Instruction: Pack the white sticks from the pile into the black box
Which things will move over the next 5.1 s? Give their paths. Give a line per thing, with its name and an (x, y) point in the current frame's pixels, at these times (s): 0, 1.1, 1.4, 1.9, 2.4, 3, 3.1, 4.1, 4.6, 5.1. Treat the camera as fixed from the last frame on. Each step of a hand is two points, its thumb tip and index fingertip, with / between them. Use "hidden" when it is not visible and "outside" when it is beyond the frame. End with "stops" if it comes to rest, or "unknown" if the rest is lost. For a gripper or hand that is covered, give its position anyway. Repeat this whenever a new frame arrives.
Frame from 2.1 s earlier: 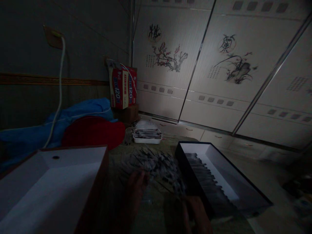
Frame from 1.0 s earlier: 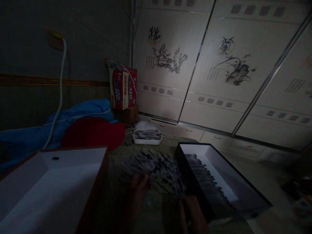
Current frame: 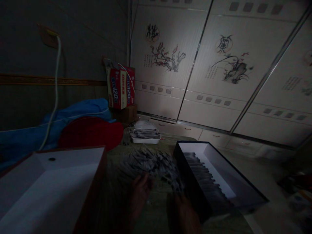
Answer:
translucent white stick: (151, 178) (156, 182) stops
left hand: (148, 177)/(146, 176) (155, 179)/(152, 179) stops
right hand: (178, 204)/(172, 196) (164, 188)/(162, 187) (165, 187)/(163, 186) (165, 187)/(163, 185) (165, 187)/(162, 191) (166, 188)/(161, 194) stops

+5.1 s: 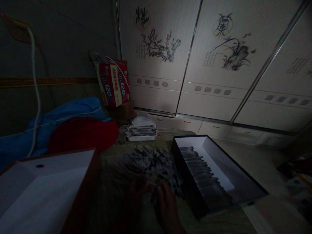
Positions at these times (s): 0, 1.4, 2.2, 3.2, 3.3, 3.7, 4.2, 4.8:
translucent white stick: (151, 183) (155, 175) (147, 183) (146, 185) (147, 185) (149, 188) (149, 187) (196, 145)
left hand: (149, 180)/(148, 179) (149, 174)/(151, 171) (136, 172)/(137, 170) (139, 173)/(142, 173) (140, 174)/(143, 174) (143, 176)/(145, 177) (144, 174)/(148, 175) (142, 178)/(145, 176)
right hand: (159, 188)/(155, 194) (168, 184)/(164, 181) (156, 195)/(154, 191) (151, 197)/(148, 200) (151, 197)/(148, 200) (152, 200)/(150, 197) unknown

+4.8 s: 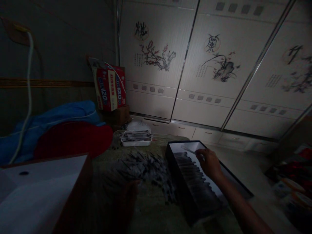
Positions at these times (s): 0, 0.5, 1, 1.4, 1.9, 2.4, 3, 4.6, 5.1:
translucent white stick: (189, 150) (181, 154) hidden hidden hidden hidden hidden hidden hidden
translucent white stick: hidden hidden hidden hidden (136, 177) (144, 183) (142, 183) (122, 181) (126, 182)
left hand: (136, 184)/(139, 182) (134, 185)/(138, 183) (127, 183)/(130, 180) (118, 181)/(120, 180) (118, 181)/(122, 180) (136, 183)/(137, 182) (138, 187)/(140, 180) (119, 178)/(120, 180) unknown
right hand: (198, 155)/(196, 155) (184, 161)/(184, 157) (179, 157)/(175, 154) (147, 190)/(141, 187) (146, 184)/(140, 182) (153, 189)/(151, 190) (149, 188)/(148, 187) (161, 200)/(158, 194) (161, 200)/(157, 195)

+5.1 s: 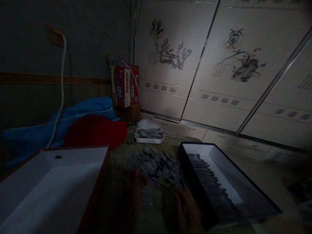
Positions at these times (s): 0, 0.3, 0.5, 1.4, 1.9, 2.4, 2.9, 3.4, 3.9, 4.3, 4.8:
translucent white stick: (142, 175) (145, 177) (152, 182) (148, 176) (157, 182) (159, 184) (159, 183) (160, 185) stops
right hand: (177, 197)/(173, 192) (177, 198)/(173, 193) (175, 198)/(170, 192) (173, 185)/(168, 182) (170, 193)/(166, 189) (168, 193)/(167, 190) (170, 193)/(168, 190) (171, 193)/(166, 194) (168, 200)/(168, 192) (168, 199)/(168, 192) (167, 201)/(168, 195)

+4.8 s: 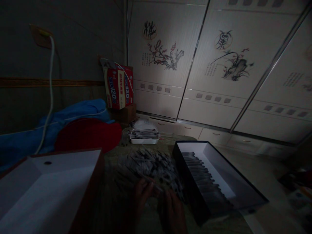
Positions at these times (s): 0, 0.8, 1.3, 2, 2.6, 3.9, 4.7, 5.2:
translucent white stick: (156, 186) (155, 186) (182, 164) (190, 152) hidden hidden hidden hidden
left hand: (154, 181)/(153, 183) (154, 182)/(154, 183) (158, 185)/(158, 185) (159, 188)/(159, 193) (145, 180)/(147, 182) unknown
right hand: (162, 201)/(163, 194) (161, 201)/(162, 195) (192, 181)/(188, 173) (194, 155)/(193, 154) (185, 163)/(180, 161) unknown

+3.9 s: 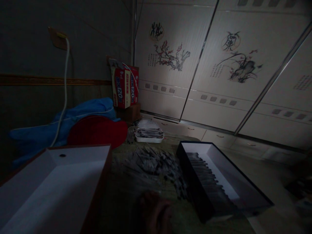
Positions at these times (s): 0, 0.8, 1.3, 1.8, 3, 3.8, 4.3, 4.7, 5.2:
translucent white stick: hidden (160, 186) (161, 187) (154, 189) (136, 182) (144, 184) (156, 190) (152, 186) (147, 182)

